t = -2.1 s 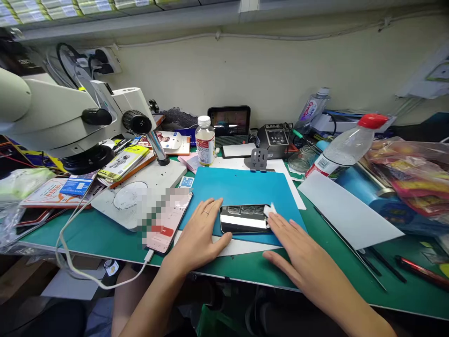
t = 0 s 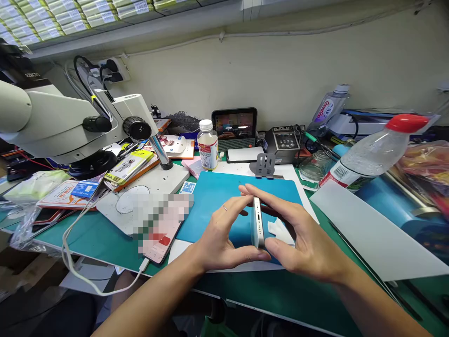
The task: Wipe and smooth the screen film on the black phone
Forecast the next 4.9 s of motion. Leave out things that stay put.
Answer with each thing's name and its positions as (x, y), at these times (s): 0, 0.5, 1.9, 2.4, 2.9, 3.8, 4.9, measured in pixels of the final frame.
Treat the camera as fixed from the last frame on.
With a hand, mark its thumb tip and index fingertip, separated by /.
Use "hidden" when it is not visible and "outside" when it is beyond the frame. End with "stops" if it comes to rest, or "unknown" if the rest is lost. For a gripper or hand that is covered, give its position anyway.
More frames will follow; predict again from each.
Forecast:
black smartphone: (257, 223) (259, 223) (256, 222) (251, 222) (246, 221) (228, 232) (240, 238)
clear black-edged screen protector: hidden hidden (266, 227) (263, 224) (258, 222) (264, 202) (256, 197)
left hand: (272, 257)/(262, 196) (273, 260)/(261, 197) (268, 256)/(258, 197) (262, 247)/(253, 192) (257, 246)/(250, 195) (230, 253)/(215, 203) (226, 262)/(229, 211)
right hand: (268, 237)/(245, 187) (269, 237)/(246, 185) (267, 235)/(247, 184) (265, 233)/(245, 184) (252, 247)/(244, 195) (273, 205)/(275, 170) (278, 237)/(271, 225)

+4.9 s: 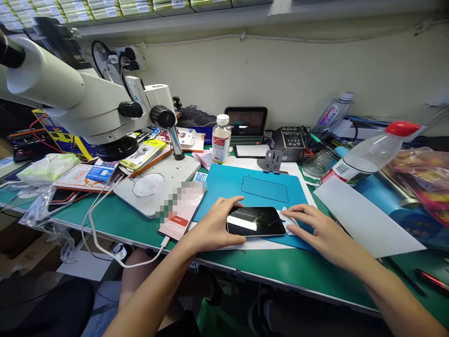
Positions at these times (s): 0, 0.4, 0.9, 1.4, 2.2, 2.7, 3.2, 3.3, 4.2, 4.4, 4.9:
white cleaning wipe: (291, 224) (276, 221) (268, 207) (270, 219) (271, 208) (245, 220) (276, 214) (267, 209) (277, 227) (278, 216) (282, 227)
left hand: (243, 241)/(245, 199) (243, 240)/(249, 206) (237, 237)/(235, 207) (235, 234)/(236, 208) (236, 236)/(235, 208) (225, 234)/(232, 206) unknown
right hand: (287, 222)/(279, 213) (282, 223)/(273, 214) (261, 247)/(260, 212) (264, 256)/(264, 219) (251, 249)/(258, 211) (213, 278)/(221, 216) (249, 254)/(259, 212) (237, 246)/(248, 208) (257, 276)/(262, 226) (257, 253)/(262, 214) (264, 270)/(270, 225)

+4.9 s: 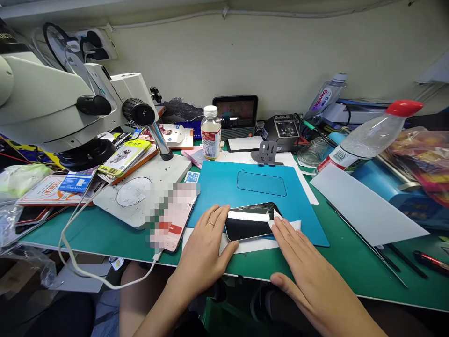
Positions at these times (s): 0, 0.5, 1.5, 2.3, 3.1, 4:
black smartphone: (253, 222) (250, 221) (253, 219) (253, 218) (256, 217) (261, 214)
white cleaning wipe: (284, 225) (275, 208) (274, 223) (272, 224) (263, 224) (249, 209)
right hand: (268, 271)/(271, 222) (250, 242)/(253, 206) (253, 264)/(255, 221) (248, 268)/(251, 224) (236, 264)/(240, 220) (220, 247)/(228, 207)

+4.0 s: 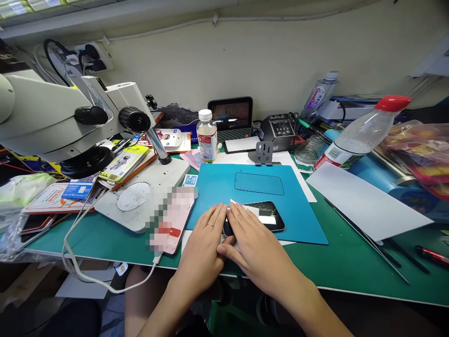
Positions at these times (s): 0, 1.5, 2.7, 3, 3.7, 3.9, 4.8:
white cleaning wipe: (246, 210) (237, 219) (243, 212) (254, 223) (259, 221) (250, 208) (238, 216)
left hand: (226, 235)/(229, 205) (224, 236)/(226, 204) (226, 241)/(229, 207) (236, 243)/(228, 206) (236, 244)/(229, 207) (229, 241)/(227, 207) (225, 243)/(227, 207)
right hand: (218, 248)/(226, 209) (205, 267)/(214, 215) (217, 249)/(222, 210) (230, 270)/(234, 224) (235, 264)/(237, 221) (225, 245)/(230, 209) (209, 263)/(216, 215)

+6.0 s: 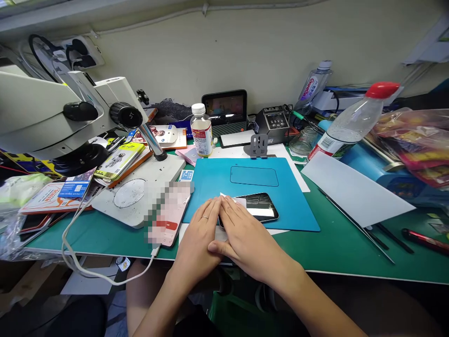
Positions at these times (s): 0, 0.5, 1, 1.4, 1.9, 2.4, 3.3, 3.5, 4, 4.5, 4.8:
black smartphone: (251, 208) (250, 208) (248, 210) (248, 210) (231, 211) (244, 210) stops
white cleaning wipe: (235, 201) (247, 206) (257, 215) (254, 203) (254, 196) (268, 210) (270, 200) (270, 202) (268, 199) (269, 199) (274, 210)
left hand: (220, 235)/(223, 200) (231, 233)/(223, 199) (232, 234)/(223, 199) (231, 234)/(223, 200) (234, 232)/(222, 197) (235, 234)/(223, 198) (230, 228)/(224, 200) (229, 227)/(225, 199) stops
right hand: (207, 247)/(215, 203) (225, 253)/(227, 210) (234, 263)/(236, 217) (229, 240)/(232, 204) (231, 229)/(236, 197) (247, 249)/(249, 209) (244, 231)/(250, 198) (247, 236)/(250, 201) (243, 230)/(248, 198) (245, 228)/(250, 198) (253, 251)/(256, 210)

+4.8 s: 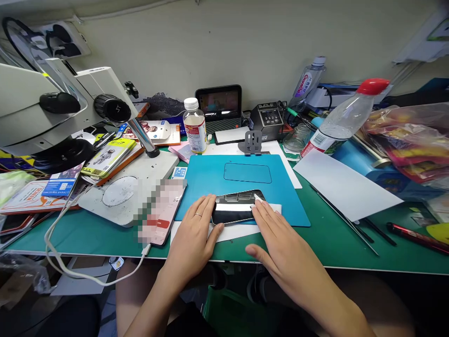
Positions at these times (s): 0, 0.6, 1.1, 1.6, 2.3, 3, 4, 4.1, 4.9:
white cleaning wipe: (267, 205) (269, 207) (264, 200) (258, 199) (257, 203) (239, 199) (236, 197) (232, 193) (230, 209)
left hand: (220, 222)/(218, 195) (220, 222)/(218, 195) (220, 222)/(218, 195) (220, 222)/(217, 196) (220, 222)/(218, 196) (220, 222)/(218, 196) (220, 222)/(217, 196) (221, 223)/(218, 197) (222, 231)/(229, 202)
right hand: (246, 247)/(250, 206) (246, 246)/(251, 207) (237, 236)/(246, 201) (228, 234)/(238, 199) (226, 243)/(236, 201) (229, 245)/(232, 197) (227, 236)/(233, 199) (223, 227)/(231, 194) (208, 253)/(216, 208)

